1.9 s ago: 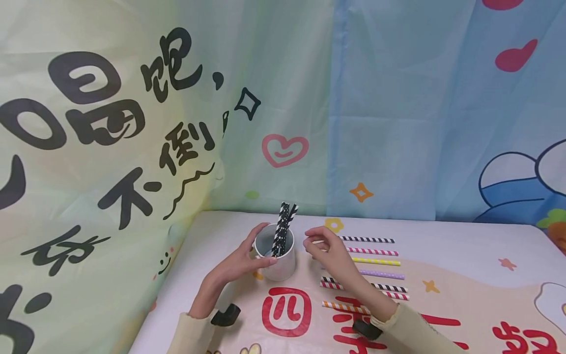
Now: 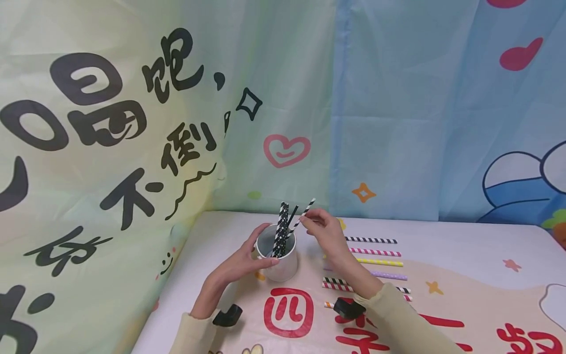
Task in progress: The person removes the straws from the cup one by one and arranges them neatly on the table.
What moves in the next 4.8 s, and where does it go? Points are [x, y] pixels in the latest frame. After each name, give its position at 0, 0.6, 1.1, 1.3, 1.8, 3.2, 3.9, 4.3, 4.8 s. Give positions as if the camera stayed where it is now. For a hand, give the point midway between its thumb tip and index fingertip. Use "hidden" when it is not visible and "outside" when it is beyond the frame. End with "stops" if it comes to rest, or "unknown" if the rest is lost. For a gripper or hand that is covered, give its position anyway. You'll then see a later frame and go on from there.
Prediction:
black and white striped straw: [295, 226] [315, 212] [334, 206] [348, 207] [376, 219] [444, 248] stops
right hand: [308, 215] [330, 203] [347, 199] [355, 199] [373, 217] [424, 247] [425, 246] [424, 245] [417, 240]

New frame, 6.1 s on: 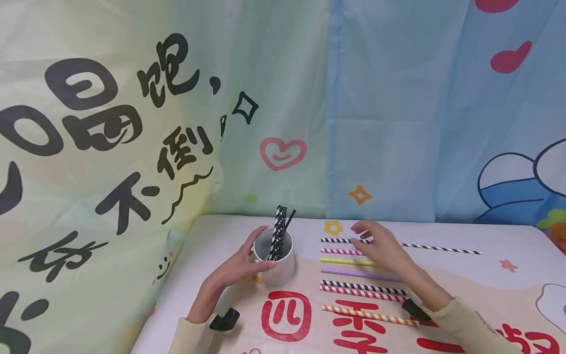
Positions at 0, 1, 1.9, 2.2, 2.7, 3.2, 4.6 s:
solid black straw: [283, 235] [283, 235] [283, 235] [283, 234] [288, 226] [296, 220] [343, 204]
right hand: [356, 234] [300, 226] [292, 226] [293, 224] [298, 219] [306, 214] [350, 194]

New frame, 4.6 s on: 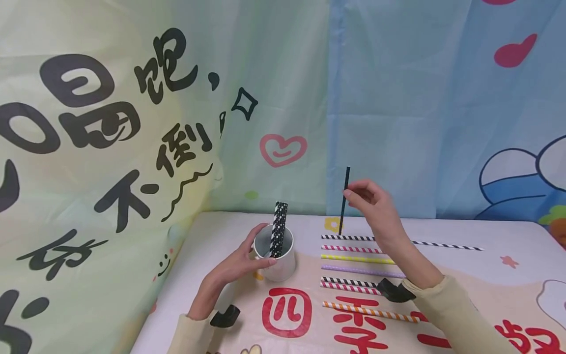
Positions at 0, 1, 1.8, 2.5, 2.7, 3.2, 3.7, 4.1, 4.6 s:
solid black straw: [344, 202] [420, 239] [444, 257] stops
right hand: [351, 191] [407, 237] [425, 257] [426, 256] [426, 253] [422, 244] [406, 239] [386, 234] [358, 232]

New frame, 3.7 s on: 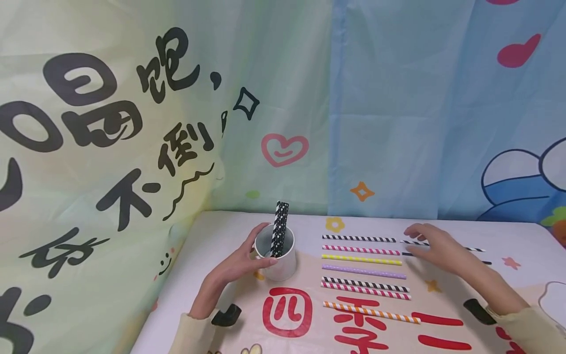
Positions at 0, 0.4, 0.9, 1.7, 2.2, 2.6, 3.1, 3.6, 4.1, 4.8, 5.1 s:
black straw with small white dots: hidden hidden hidden hidden hidden [281, 228] [282, 229] [293, 225] [305, 215] [336, 209] [348, 217]
right hand: [407, 240] [387, 235] [360, 232] [309, 226] [294, 223] [291, 223] [290, 222] [301, 216] [316, 204] [341, 199] [343, 213]

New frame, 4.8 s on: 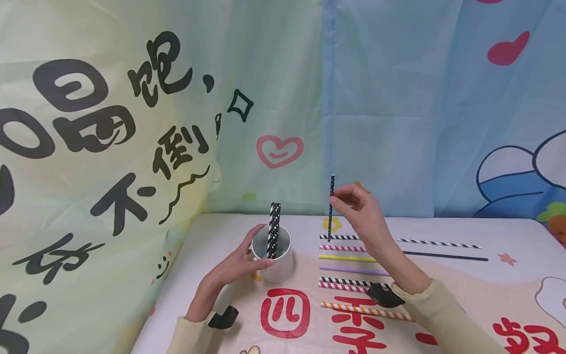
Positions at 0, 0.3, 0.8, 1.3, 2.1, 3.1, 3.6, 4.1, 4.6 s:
black straw with small white dots: [331, 208] [343, 216] [364, 230] [385, 242] [439, 258] [446, 265] stops
right hand: [337, 199] [338, 213] [350, 231] [367, 244] [415, 258] [426, 265] [425, 265] [422, 257] [407, 254]

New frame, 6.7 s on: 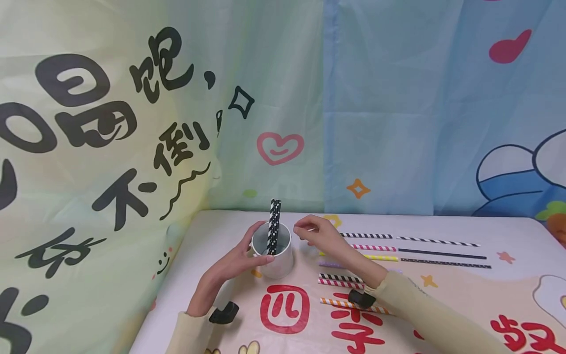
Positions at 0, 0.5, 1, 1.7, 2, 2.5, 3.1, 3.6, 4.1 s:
black straw with white pattern: [276, 227] [276, 227] [276, 227] [275, 227] [278, 226] [284, 222] [300, 214] [320, 207] [346, 224]
right hand: [301, 227] [286, 220] [284, 220] [282, 219] [285, 217] [293, 212] [315, 200] [336, 195] [349, 213]

